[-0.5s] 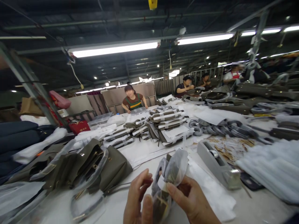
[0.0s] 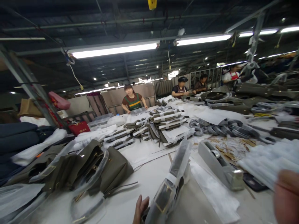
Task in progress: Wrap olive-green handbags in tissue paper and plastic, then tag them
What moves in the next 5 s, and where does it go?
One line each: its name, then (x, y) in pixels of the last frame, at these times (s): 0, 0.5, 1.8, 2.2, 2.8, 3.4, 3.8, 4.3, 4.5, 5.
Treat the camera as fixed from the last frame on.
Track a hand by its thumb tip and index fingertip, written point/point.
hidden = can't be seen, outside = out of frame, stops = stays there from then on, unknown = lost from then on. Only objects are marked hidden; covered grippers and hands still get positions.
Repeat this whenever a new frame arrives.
olive-green handbag wrapped in tissue and plastic: (163, 186) (159, 183) (155, 190) stops
brown and white hang tags on a string: hidden hidden hidden (208, 125) (191, 150) (175, 157) (175, 164) (183, 165) (185, 171) (184, 165)

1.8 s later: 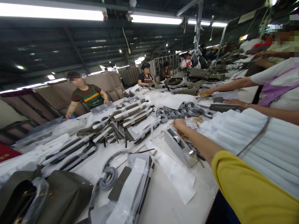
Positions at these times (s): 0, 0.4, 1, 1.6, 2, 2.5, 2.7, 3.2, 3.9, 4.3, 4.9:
brown and white hang tags on a string: hidden (168, 113) (148, 156) (127, 176) (126, 187) (137, 184) (140, 191) (138, 182) (135, 176) (135, 176) (147, 168)
right hand: (171, 123)/(172, 121) (166, 107)/(167, 110) (141, 145)/(141, 141) (130, 168)/(129, 165) (124, 189)/(124, 170) (136, 175)/(137, 163) (138, 183)/(133, 169) (147, 195)/(141, 159) (141, 187)/(139, 161) (146, 179)/(145, 157) (154, 171)/(153, 155)

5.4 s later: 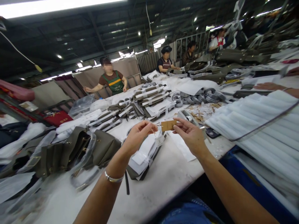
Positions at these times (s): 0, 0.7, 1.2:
brown and white hang tags on a string: (168, 126) (146, 141) (148, 153)
left hand: (153, 124)/(155, 128) (150, 120)/(152, 124) (124, 141)/(124, 143)
right hand: (173, 126)/(173, 118) (148, 144)/(151, 123) (136, 141)/(136, 145)

